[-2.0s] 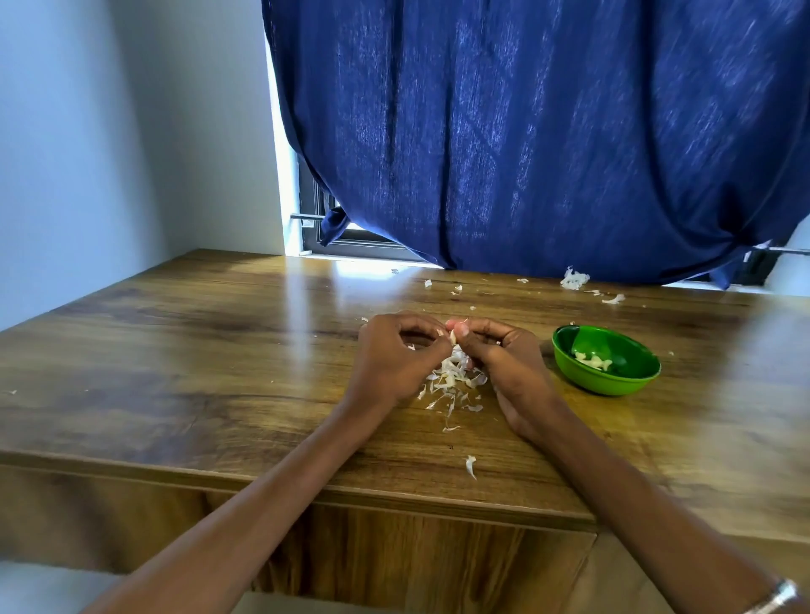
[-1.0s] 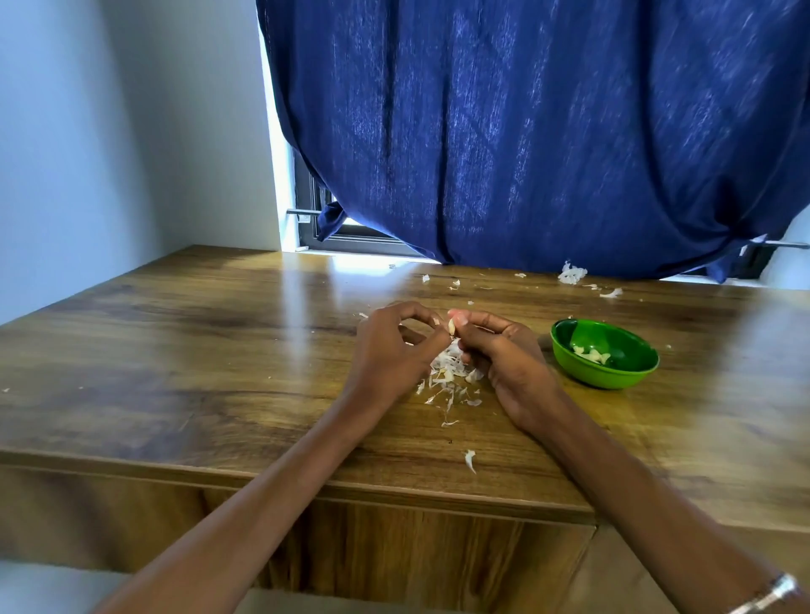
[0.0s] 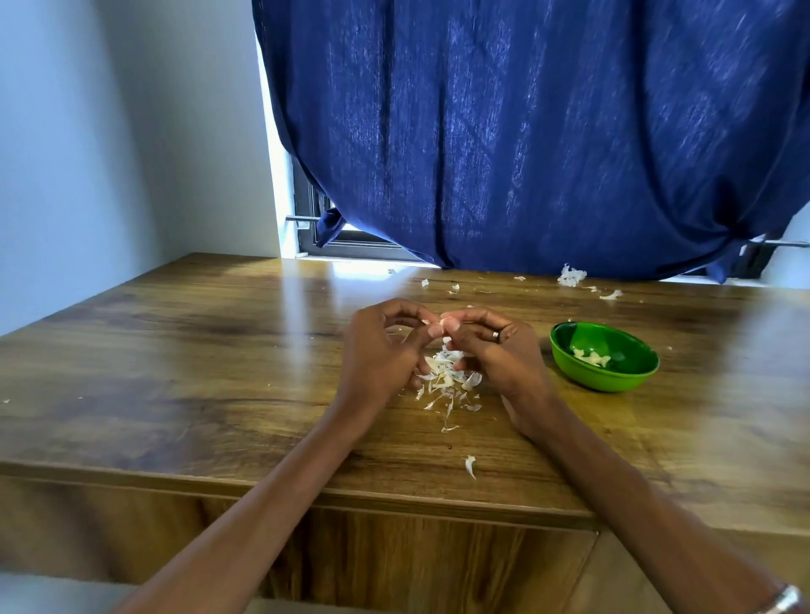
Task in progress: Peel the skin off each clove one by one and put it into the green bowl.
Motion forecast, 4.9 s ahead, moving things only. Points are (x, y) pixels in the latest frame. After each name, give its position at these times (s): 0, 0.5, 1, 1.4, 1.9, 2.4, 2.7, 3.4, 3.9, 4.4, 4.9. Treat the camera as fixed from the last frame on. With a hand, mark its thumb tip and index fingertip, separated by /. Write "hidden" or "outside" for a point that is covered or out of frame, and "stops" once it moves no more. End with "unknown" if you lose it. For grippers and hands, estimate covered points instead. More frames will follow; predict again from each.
small garlic clove: (442, 323) (439, 328) (438, 331) (440, 327) (437, 322) (440, 321) (443, 318) (453, 311) (443, 316) (445, 321) (441, 327)
left hand: (445, 325)/(433, 322) (427, 331)/(433, 329) (417, 339)/(439, 330) (415, 336)/(440, 319) (416, 328)/(430, 320) (428, 323)/(432, 313) (434, 316)/(433, 304) (451, 330)/(444, 320) (426, 319)/(430, 316) (439, 320)/(432, 316) (426, 324)/(437, 325)
right hand: (445, 324)/(445, 318) (441, 335)/(444, 328) (442, 335)/(448, 336) (444, 328)/(450, 332) (445, 325)/(441, 308) (446, 324)/(441, 312) (449, 320)/(441, 314) (452, 319)/(454, 298) (444, 323)/(444, 298) (449, 324)/(444, 308) (437, 330)/(438, 331)

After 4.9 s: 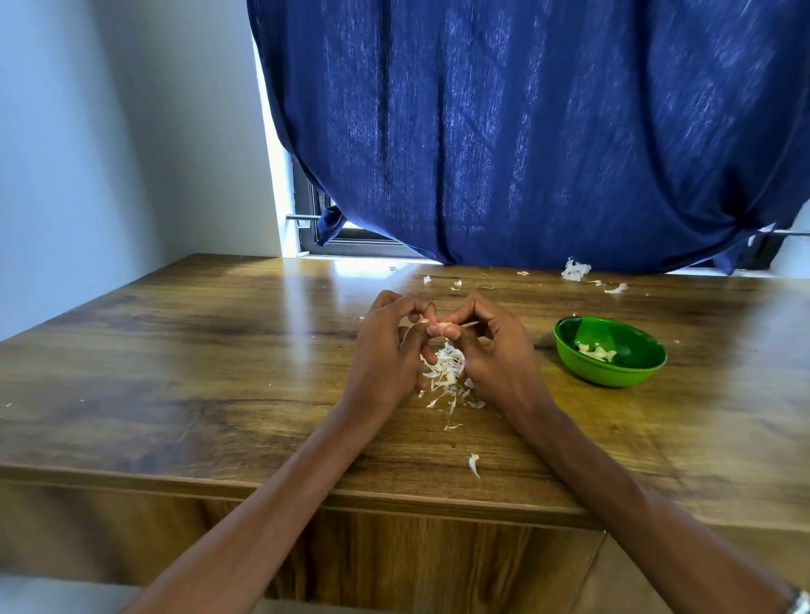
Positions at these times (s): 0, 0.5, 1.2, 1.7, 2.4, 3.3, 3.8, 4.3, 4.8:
left hand: (428, 321)/(439, 322) (430, 324)/(448, 328) (437, 324)/(439, 326) (422, 335)/(438, 339) (422, 323)/(431, 305) (419, 341)/(427, 315) (408, 342)/(414, 318) (435, 316)/(436, 314) (432, 317)/(441, 321)
right hand: (439, 327)/(440, 327) (462, 327)/(457, 331) (442, 324)/(442, 328) (448, 337)/(446, 336) (456, 324)/(455, 321) (440, 329)/(440, 328) (433, 331)/(435, 332) (443, 324)/(441, 313) (432, 333)/(434, 334)

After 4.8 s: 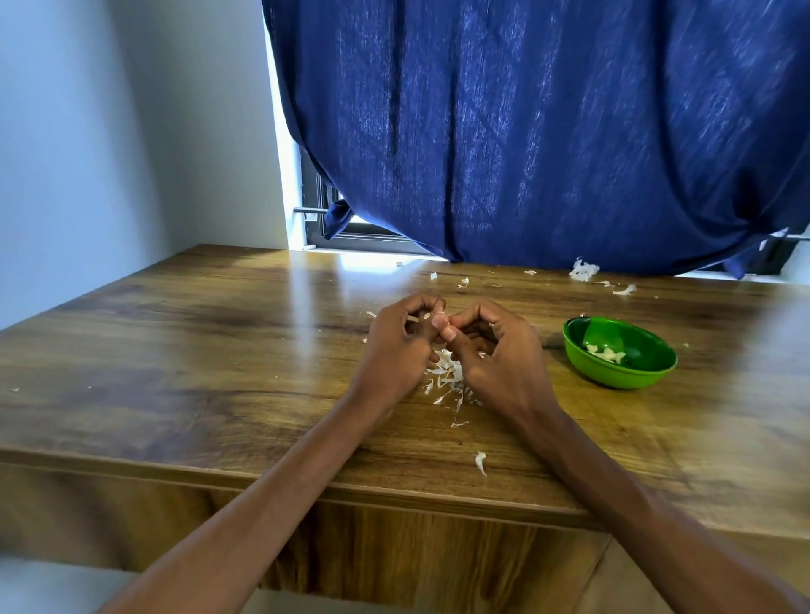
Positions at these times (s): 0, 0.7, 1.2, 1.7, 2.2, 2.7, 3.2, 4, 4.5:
left hand: (440, 314)/(450, 318) (435, 307)/(445, 313) (441, 310)/(431, 295) (430, 311)/(418, 298) (435, 306)/(451, 326) (441, 310)/(443, 311) (443, 321)/(448, 316) stops
right hand: (441, 329)/(443, 331) (441, 319)/(446, 323) (441, 325)/(454, 319) (441, 327)/(455, 314) (451, 327)/(457, 311) (449, 318)/(448, 304) (465, 320)/(462, 302) (454, 323)/(454, 308) (455, 322)/(456, 298)

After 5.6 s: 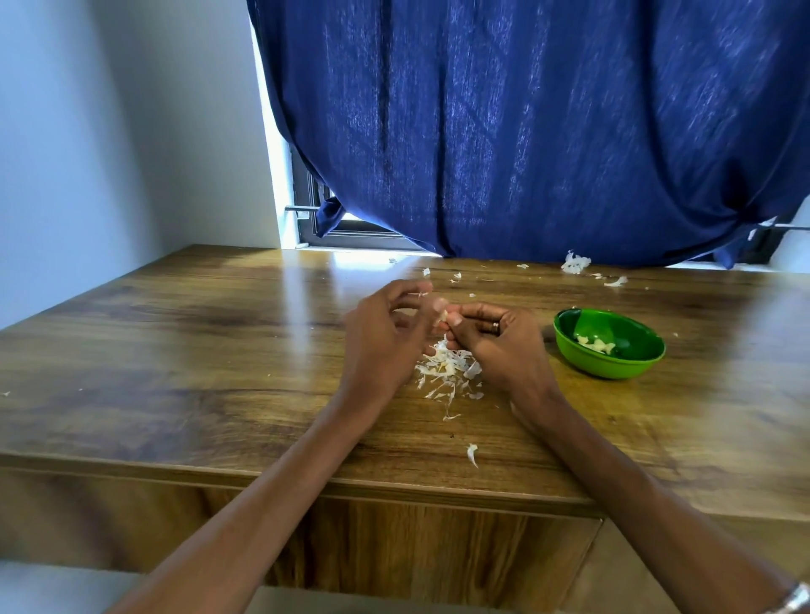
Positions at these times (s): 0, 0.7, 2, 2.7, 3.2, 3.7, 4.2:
small garlic clove: (445, 313) (543, 303) hidden hidden hidden hidden hidden
small garlic clove: hidden hidden (459, 330) (447, 328) (458, 333) (483, 311) (460, 322)
left hand: (436, 301)/(426, 289) (434, 322)/(434, 321) (398, 334)/(406, 317) (439, 318)/(443, 286) (449, 327)/(455, 313) (473, 339)/(481, 309) (445, 317)/(449, 318)
right hand: (448, 320)/(445, 311) (550, 316)/(547, 304) (457, 334)/(453, 330) (445, 329)/(440, 323) (459, 323)/(455, 309) (478, 322)/(463, 307) (466, 316)/(457, 310)

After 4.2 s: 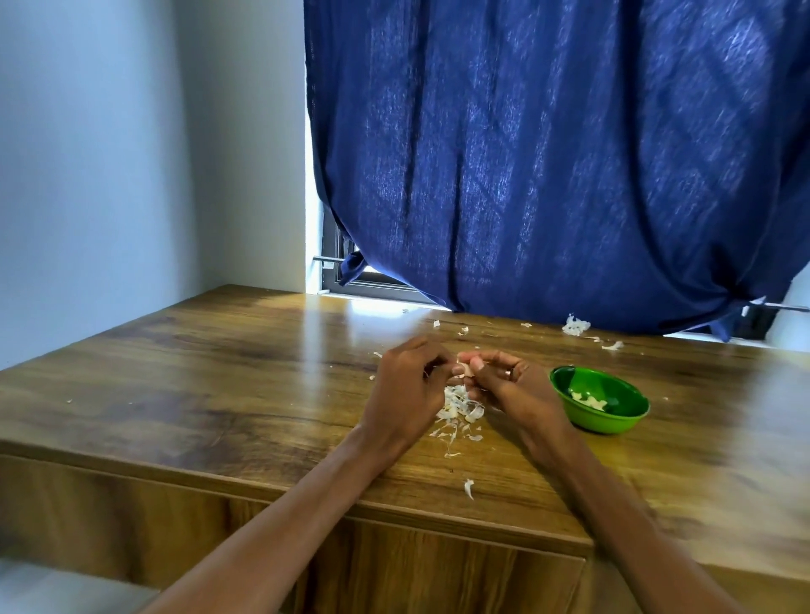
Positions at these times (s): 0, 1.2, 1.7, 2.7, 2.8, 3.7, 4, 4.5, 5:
left hand: (451, 364)/(455, 364) (461, 367)/(460, 365) (459, 374)/(457, 367) (442, 353)/(452, 348) (440, 356)/(454, 337) (472, 367)/(454, 340) (466, 370)/(455, 345) (462, 362)/(446, 341) (464, 363)/(467, 349)
right hand: (470, 364)/(462, 358) (465, 375)/(447, 366) (467, 376)/(445, 384) (471, 363)/(462, 349) (470, 364)/(462, 349) (464, 366)/(465, 360) (463, 365)/(462, 361) (464, 359)/(461, 354) (462, 359)/(465, 354)

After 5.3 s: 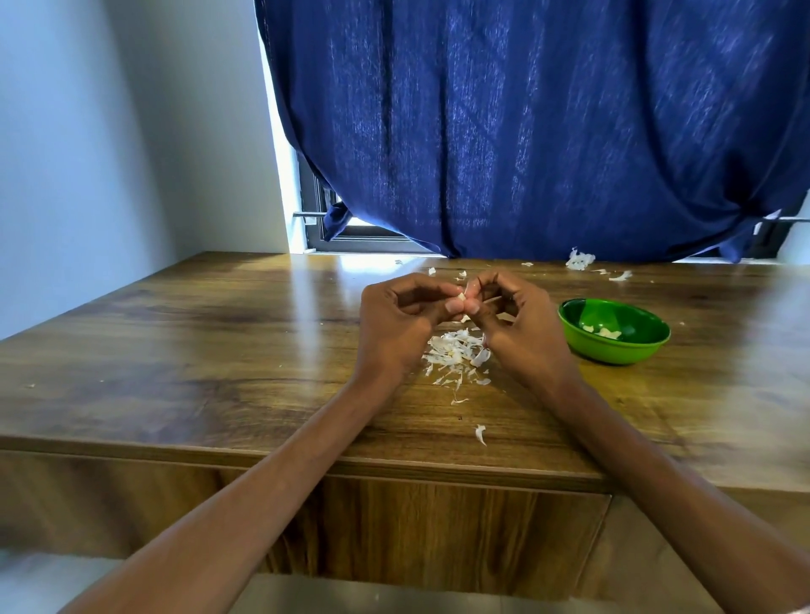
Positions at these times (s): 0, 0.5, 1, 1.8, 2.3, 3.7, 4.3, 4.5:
small garlic clove: (462, 297) (462, 302) (462, 305) (460, 291) (447, 289) stops
left hand: (467, 306)/(460, 291) (467, 312)/(457, 307) (466, 313)/(455, 309) (460, 299)/(463, 290) (441, 291)/(443, 279) stops
right hand: (458, 303)/(461, 296) (460, 309)/(463, 305) (456, 307)/(456, 305) (459, 296)/(460, 290) (461, 297)/(466, 292) (452, 326)/(460, 312) (464, 324)/(458, 317) (473, 323)/(453, 311)

